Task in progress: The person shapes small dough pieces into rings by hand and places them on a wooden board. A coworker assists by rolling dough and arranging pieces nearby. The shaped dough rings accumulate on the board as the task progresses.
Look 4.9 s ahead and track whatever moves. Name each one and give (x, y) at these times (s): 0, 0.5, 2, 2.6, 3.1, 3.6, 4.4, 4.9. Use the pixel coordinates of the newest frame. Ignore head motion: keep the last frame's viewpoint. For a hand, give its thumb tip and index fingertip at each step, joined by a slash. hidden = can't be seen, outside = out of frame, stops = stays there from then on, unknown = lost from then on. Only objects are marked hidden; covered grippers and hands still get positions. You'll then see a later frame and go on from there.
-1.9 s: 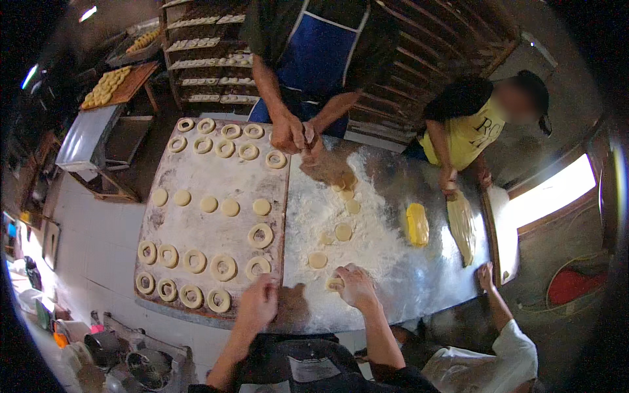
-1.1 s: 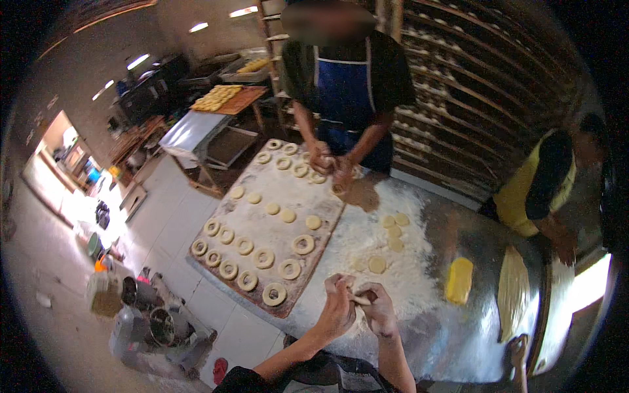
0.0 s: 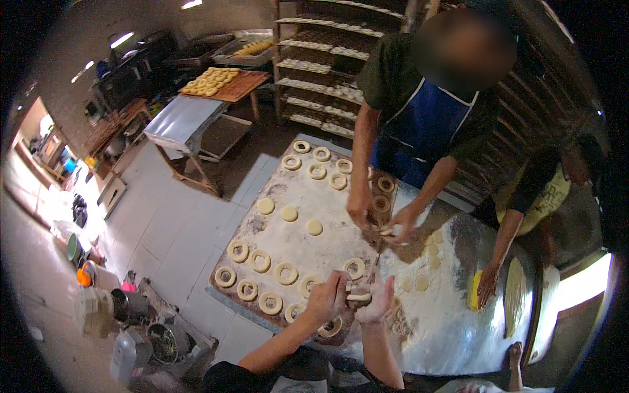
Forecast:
dough ring: (359, 296) (349, 274) (327, 261) stops
dough ring: hidden hidden (391, 300) (422, 308) (425, 318) (357, 296) (302, 253) (305, 247)
left hand: (344, 281)/(343, 277) (341, 257)/(341, 254) (372, 291)/(369, 277) (412, 311)/(419, 300) (413, 305)/(408, 297) (344, 277)/(344, 273) (308, 226)/(297, 217) (295, 243)/(291, 221)
right hand: (367, 283)/(357, 267) (360, 260)/(357, 246) (390, 306)/(395, 295) (416, 306)/(423, 288) (436, 297)/(414, 285) (384, 274)/(359, 263) (315, 232)/(335, 219) (306, 253)/(324, 229)

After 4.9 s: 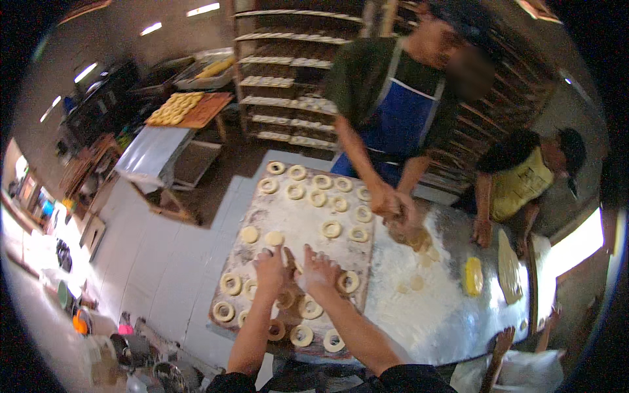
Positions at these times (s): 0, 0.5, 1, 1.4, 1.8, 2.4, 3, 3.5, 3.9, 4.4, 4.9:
dough ring: hidden (401, 284) (431, 297) (434, 295) (418, 305) (322, 284) (296, 271) (273, 270) (269, 268) stops
dough ring: (250, 235) (250, 235) (250, 235) (250, 235) (250, 235) (250, 235) (250, 235) (250, 235) (250, 235) (255, 236) (428, 293)
left hand: (285, 266)/(277, 245) (305, 274)/(297, 254) (434, 298)/(427, 294) (428, 300)/(433, 286) (412, 298)/(407, 292) (318, 277)/(315, 271) (285, 260)/(283, 256) (257, 263)/(249, 247) (260, 264)/(250, 244) (249, 272)/(242, 259) (374, 294)/(376, 284)
right hand: (298, 274)/(311, 247) (393, 281)/(400, 271) (427, 302)/(434, 286) (439, 297)/(437, 279) (430, 292)/(414, 282) (334, 274)/(325, 261) (298, 253)/(290, 245) (276, 259)/(285, 235) (270, 254)/(274, 233) (256, 236)/(259, 228) (429, 292)/(436, 285)

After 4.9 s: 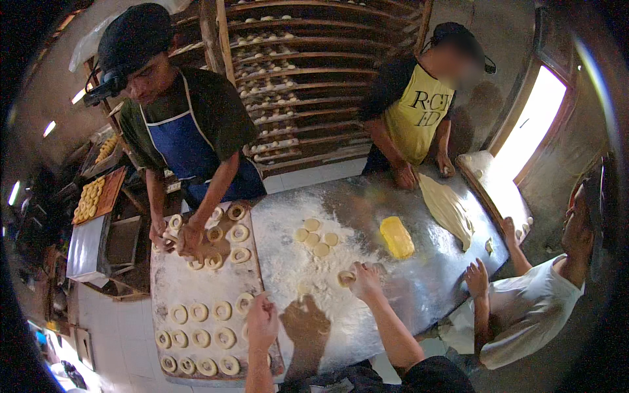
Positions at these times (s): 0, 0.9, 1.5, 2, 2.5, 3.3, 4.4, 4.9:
dough ring: (346, 279) (325, 291) (248, 309) (179, 318) (158, 311) stops
left hand: (273, 307)/(268, 298) (323, 294)/(313, 282) (253, 305)/(255, 302) (177, 307)/(177, 305) (154, 304)/(157, 303) (165, 315)/(154, 311) (322, 305)/(317, 292) (310, 299)/(301, 293)
right hand: (348, 277)/(353, 266) (328, 289)/(326, 268) (277, 284)/(255, 283) (175, 301)/(176, 299) (154, 295)/(155, 292) (184, 308)/(182, 287) (332, 302)/(325, 282) (333, 282)/(311, 282)

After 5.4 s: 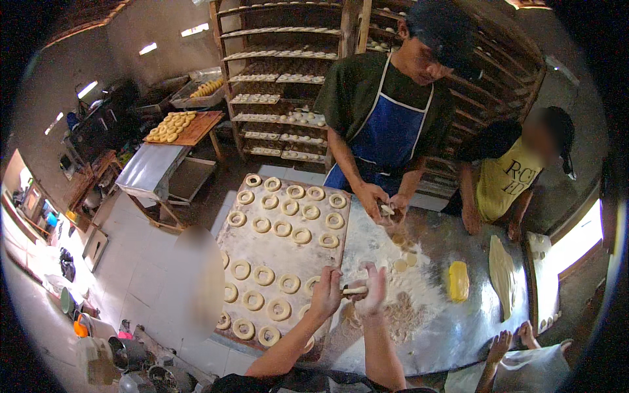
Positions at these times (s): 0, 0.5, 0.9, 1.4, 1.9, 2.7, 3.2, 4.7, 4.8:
dough ring: (354, 291) (341, 270) (327, 266) stops
dough ring: hidden hidden hidden (377, 265) (404, 280) (403, 281) (341, 273) (271, 252) (271, 250)
left hand: (338, 275)/(339, 274) (333, 261)/(331, 254) (325, 242)/(317, 234) (318, 266)/(310, 247) (397, 281)/(392, 277) (397, 290)/(393, 272) (335, 269)/(335, 271) (264, 264)/(265, 252) (267, 265)/(264, 252)
right hand: (375, 277)/(355, 266) (356, 257)/(351, 247) (336, 249)/(361, 244) (369, 264)/(380, 253) (400, 281)/(404, 269) (410, 274)/(405, 260) (352, 269)/(340, 253) (417, 259)/(423, 254) (410, 260)/(416, 253)

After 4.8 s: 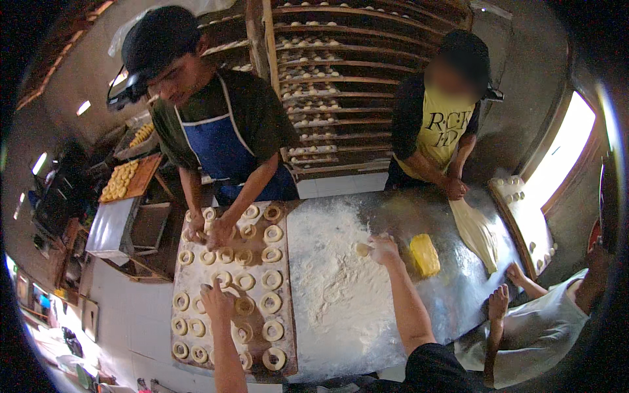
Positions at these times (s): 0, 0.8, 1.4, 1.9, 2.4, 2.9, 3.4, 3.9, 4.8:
dough ring: (364, 250) (364, 288) (328, 305) (223, 296) (179, 268) (176, 272) (176, 272) hidden hidden
left hand: (225, 293)/(218, 282) (362, 292)/(357, 279) (319, 293)/(310, 285) (213, 287)/(210, 283) (180, 267)/(181, 266) (164, 276)/(157, 276) (168, 375)/(170, 378) outside (201, 349)/(193, 354)
right hand: (366, 248)/(372, 239) (357, 273)/(368, 249) (357, 277)/(319, 274) (230, 275)/(224, 271) (181, 262)/(186, 258) (202, 255)/(216, 234) (375, 294)/(384, 291) (396, 355)/(399, 357) (416, 322)/(415, 326)

